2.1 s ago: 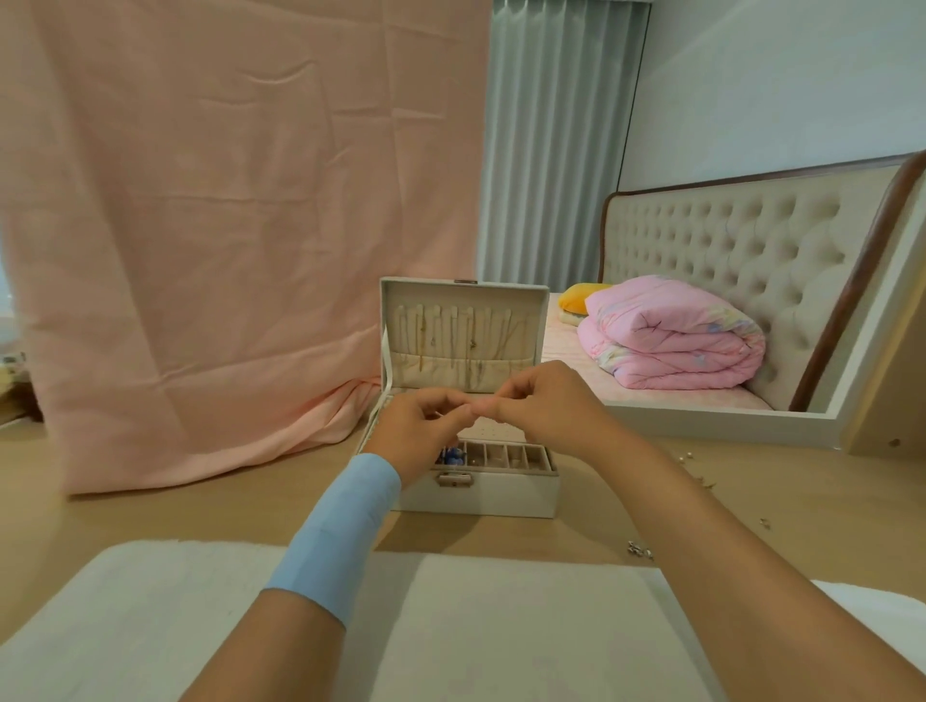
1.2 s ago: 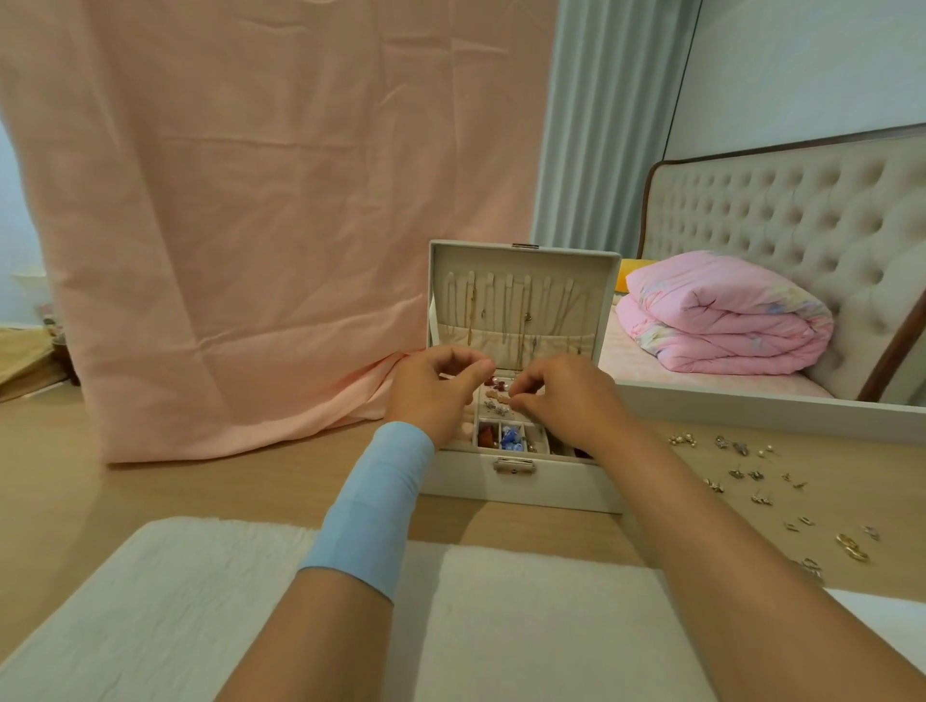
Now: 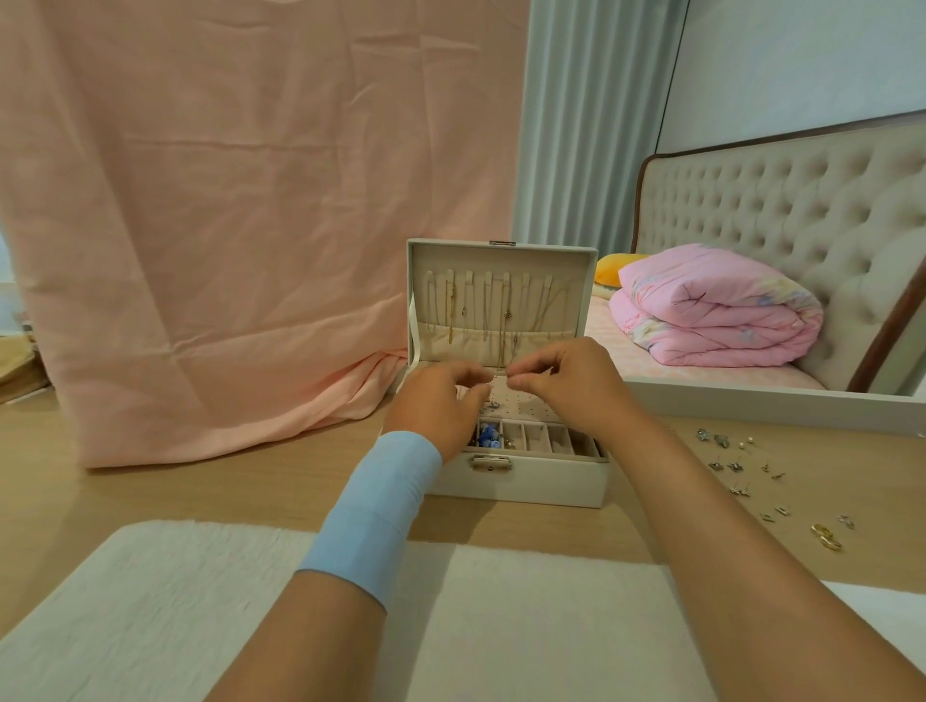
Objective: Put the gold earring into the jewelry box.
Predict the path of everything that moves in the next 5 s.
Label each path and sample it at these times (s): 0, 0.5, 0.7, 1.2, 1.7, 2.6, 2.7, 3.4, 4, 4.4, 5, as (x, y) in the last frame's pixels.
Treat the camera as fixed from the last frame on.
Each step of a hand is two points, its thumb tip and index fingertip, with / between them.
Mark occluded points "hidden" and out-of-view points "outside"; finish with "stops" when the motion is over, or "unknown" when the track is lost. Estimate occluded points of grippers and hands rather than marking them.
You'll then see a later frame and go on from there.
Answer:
small silver stud earring: (505, 376) (503, 408) stops
silver flower earring: hidden hidden hidden (724, 555) (721, 556) (682, 450) (683, 439) (558, 338) (521, 375) (516, 401) (520, 406)
silver flower earring: hidden hidden hidden (703, 551) (709, 550) (678, 452) (679, 439) (550, 343) (498, 354) (502, 346) (528, 350)
left hand: (487, 380)/(497, 375) (489, 401)/(498, 397) (490, 399)/(498, 393) (642, 450)/(650, 442) (724, 533)/(710, 522) (682, 453)/(680, 441) (677, 439)/(681, 425) (555, 342)/(561, 352) (499, 343)/(500, 357) (503, 341)/(502, 351) (527, 338)/(527, 351)
right hand: (508, 378)/(502, 370) (512, 400)/(500, 408) (524, 400)/(501, 406) (686, 482)/(663, 476) (723, 557)/(712, 546) (685, 457)/(675, 451) (685, 445)/(680, 444) (562, 335)/(563, 331) (523, 371)/(520, 368) (517, 394)/(515, 393) (523, 360)/(523, 345)

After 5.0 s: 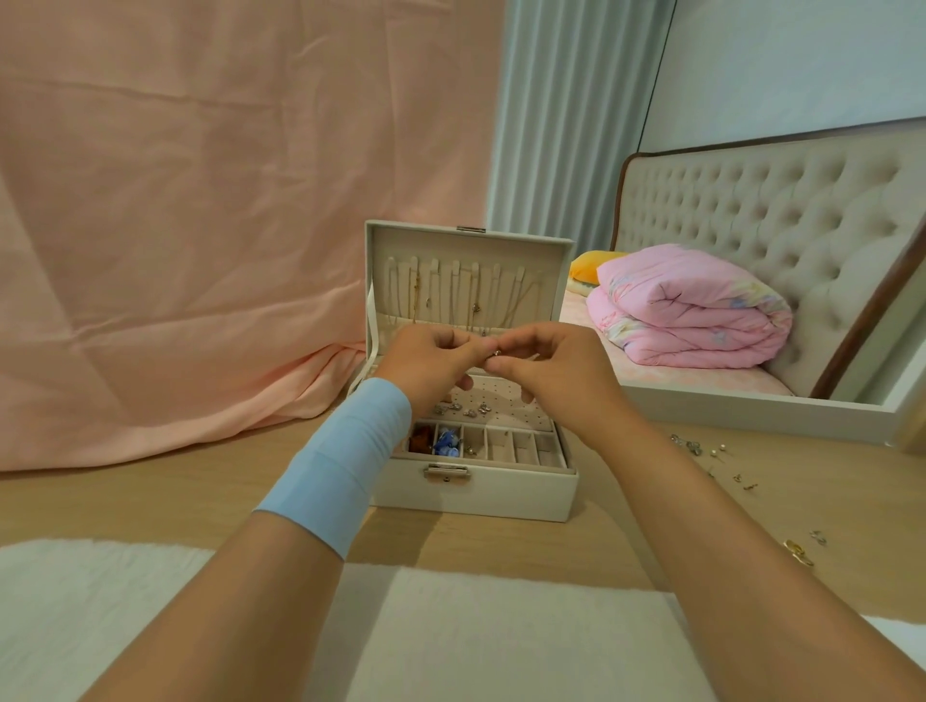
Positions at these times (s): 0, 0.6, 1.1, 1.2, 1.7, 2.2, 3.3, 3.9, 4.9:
silver flower earring: (493, 349) (498, 392) (496, 415) stops
gold stud earring: hidden hidden hidden hidden (649, 439) (647, 438) (556, 394) (480, 331) (457, 322)
gold stud earring: hidden hidden hidden hidden (635, 441) (634, 440) (529, 378) (455, 332) (448, 324)
left hand: (493, 335)/(493, 349) (478, 377)/(492, 381) (481, 401)/(494, 401) (481, 401)/(496, 403) (560, 388)/(575, 386) (619, 429)/(623, 423) (521, 377)/(538, 378) (455, 335)/(454, 335) (455, 324)/(452, 336)
right hand: (488, 359)/(489, 342) (498, 396)/(494, 388) (515, 404)/(487, 410) (523, 407)/(486, 411) (628, 399)/(604, 397) (656, 435)/(635, 428) (556, 385)/(553, 387) (477, 348)/(478, 343) (464, 323)/(463, 309)

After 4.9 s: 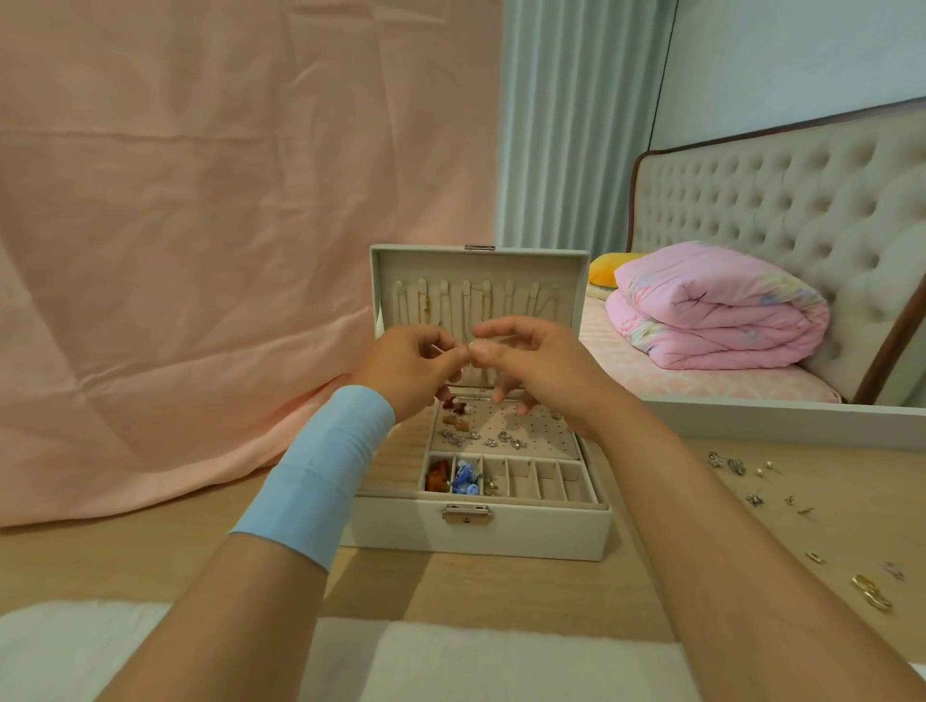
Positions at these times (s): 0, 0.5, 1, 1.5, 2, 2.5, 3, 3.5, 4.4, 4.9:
gold stud earring: (469, 347) (480, 384) (472, 412) stops
gold stud earring: (460, 349) (454, 361) (449, 356) (459, 365) (481, 356) (488, 395) (479, 418) (490, 426) stops
left hand: (467, 349)/(465, 361) (454, 359)/(458, 358) (449, 349)/(453, 357) (454, 362)/(462, 356) (478, 348)/(478, 356) (470, 386)/(477, 380) (471, 414)/(485, 411) (473, 411)/(485, 407) (709, 443)/(720, 429) (711, 465)/(712, 464)
right hand: (476, 348)/(475, 332) (479, 388)/(477, 381) (468, 406)/(477, 408) (483, 385)/(472, 372) (476, 371)/(474, 350) (488, 398)/(485, 392) (485, 417)/(480, 419) (500, 413)/(486, 415) (738, 461)/(725, 446) (745, 469)/(738, 469)

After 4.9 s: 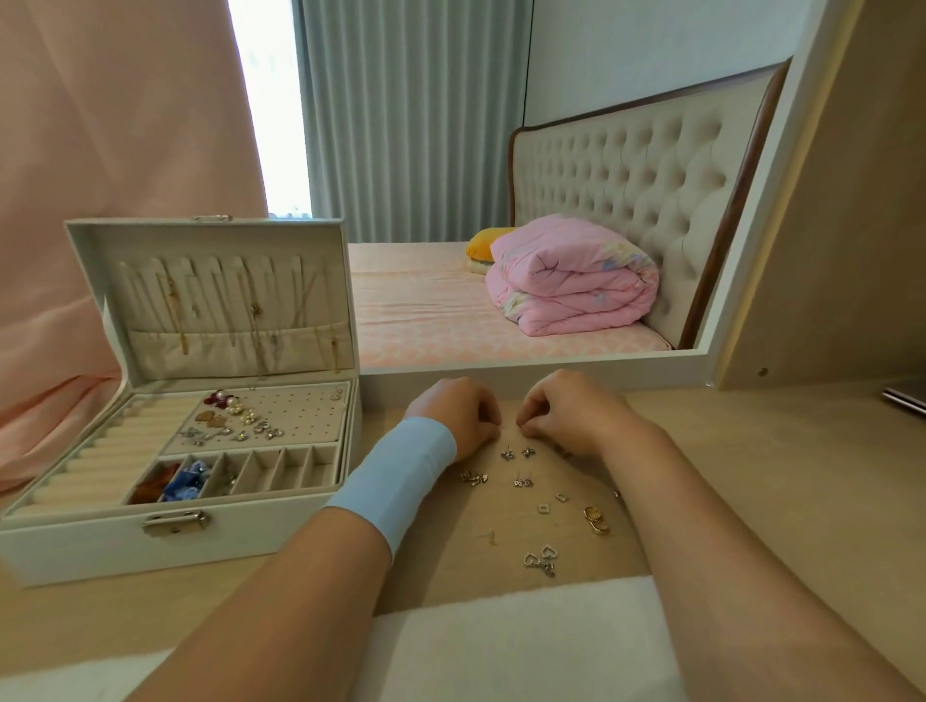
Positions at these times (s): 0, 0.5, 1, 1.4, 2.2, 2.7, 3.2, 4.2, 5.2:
silver hoop earring: (521, 427) (474, 387) (330, 399) (248, 458) hidden hidden hidden (261, 481) (261, 481)
silver hoop earring: (498, 426) (461, 378) (278, 385) (210, 384) (242, 441) (258, 458) (260, 466) (263, 484) (263, 484)
red and gold stud earring: (480, 479) (480, 479) (480, 479) (480, 479) (480, 479) (480, 479) (480, 479) (473, 468) (233, 347)
red and gold stud earring: (467, 478) (467, 478) (467, 478) (467, 478) (467, 478) (467, 478) (467, 478) (463, 471) (209, 358)
left hand: (495, 425)/(498, 424) (454, 368)/(467, 362) (270, 385)/(285, 379) (194, 398)/(208, 378) (237, 445)/(235, 416) (225, 443)/(241, 447) (306, 423)/(323, 428) (452, 459)/(460, 465) (210, 361)/(218, 342)
right hand: (524, 425)/(518, 425) (477, 387)/(475, 394) (331, 398)/(326, 397) (241, 453)/(229, 454) (240, 435)/(227, 434) (248, 449)/(259, 465) (446, 406)/(424, 407) (476, 462)/(472, 469) (233, 360)/(225, 340)

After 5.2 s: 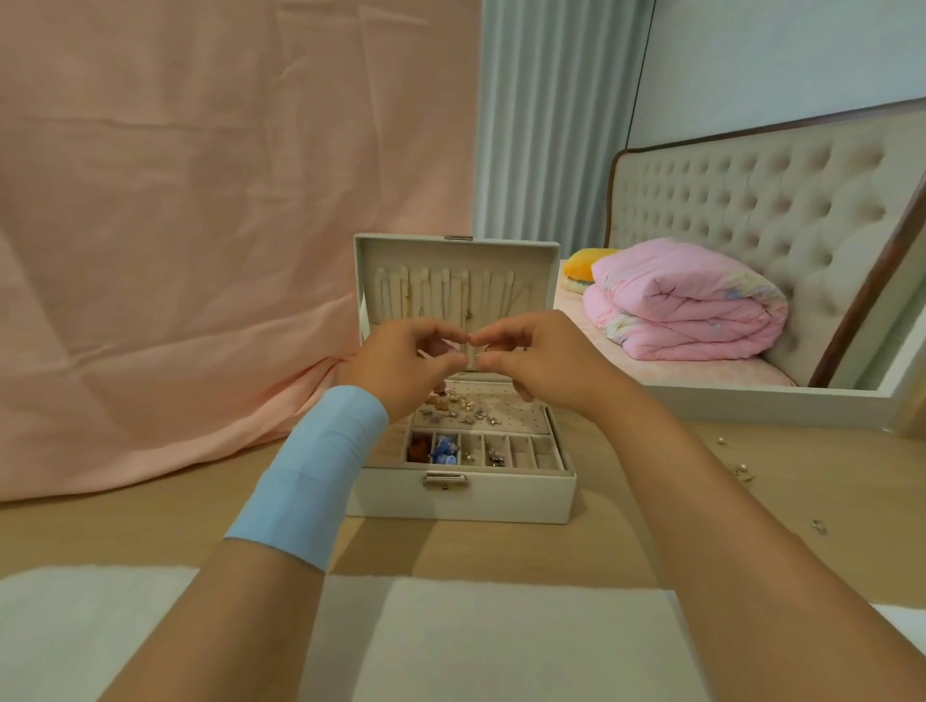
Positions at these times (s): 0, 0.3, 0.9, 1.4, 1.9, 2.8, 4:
red and gold stud earring: (475, 344) (463, 346) (472, 337) (457, 372) (451, 385) hidden hidden
red and gold stud earring: (463, 352) (457, 349) (445, 344) (436, 340) (434, 338) (462, 334) (468, 385)
left hand: (466, 355)/(472, 340) (464, 349)/(461, 348) (473, 340)/(478, 340) (435, 339)/(434, 342) (434, 334)/(432, 339) (457, 335)/(462, 324) (447, 384)/(472, 386)
right hand: (481, 355)/(472, 339) (467, 351)/(457, 338) (479, 340)/(472, 326) (456, 375)/(453, 374) (453, 379)/(446, 383) (464, 344)/(462, 337) (476, 385)/(463, 386)

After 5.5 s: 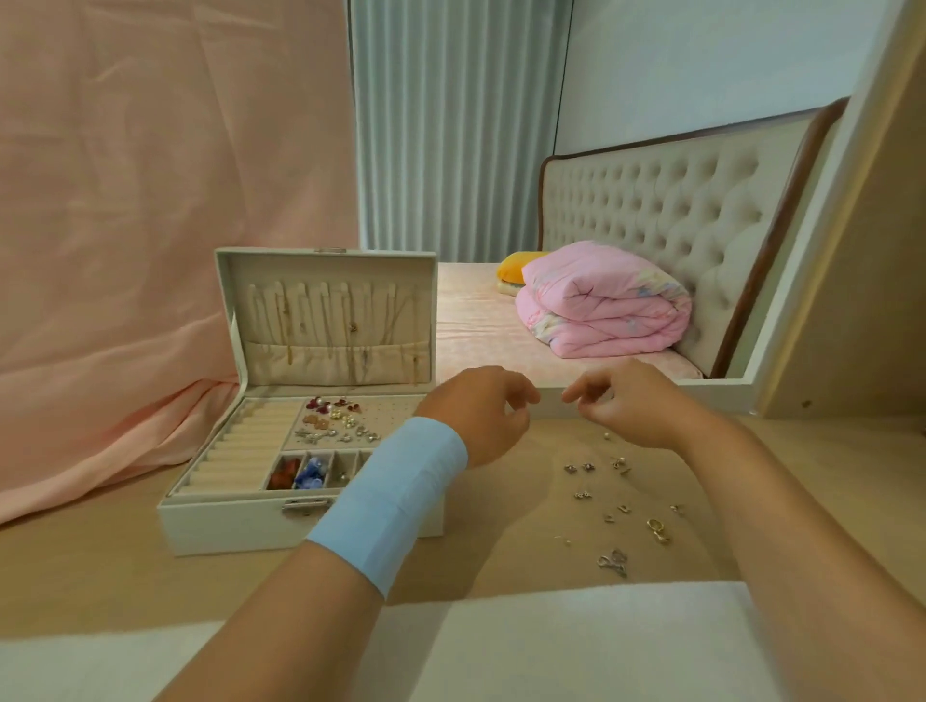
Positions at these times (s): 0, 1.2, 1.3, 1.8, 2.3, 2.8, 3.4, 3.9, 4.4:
pearl stud earring: hidden (590, 428) (590, 431) (585, 441) (534, 394) (387, 355) (331, 353) (341, 363) (342, 376)
tiny gold stud earring: (621, 463) (621, 463) (621, 463) (615, 462) (545, 391) (394, 347) (336, 347) (345, 357) (402, 395)
left hand: (522, 404)/(539, 397) (598, 432)/(594, 427) (592, 433)/(590, 433) (584, 436)/(584, 437) (531, 392)/(539, 388) (388, 355)/(394, 358) (332, 348)/(338, 352) (347, 362)/(350, 365) (347, 377)/(343, 370)
right hand: (583, 402)/(561, 404) (594, 428)/(595, 404) (603, 431)/(595, 416) (614, 461)/(606, 457) (546, 403)/(546, 385) (398, 356)/(401, 343) (339, 350)/(338, 339) (349, 358)/(349, 353) (403, 397)/(399, 395)

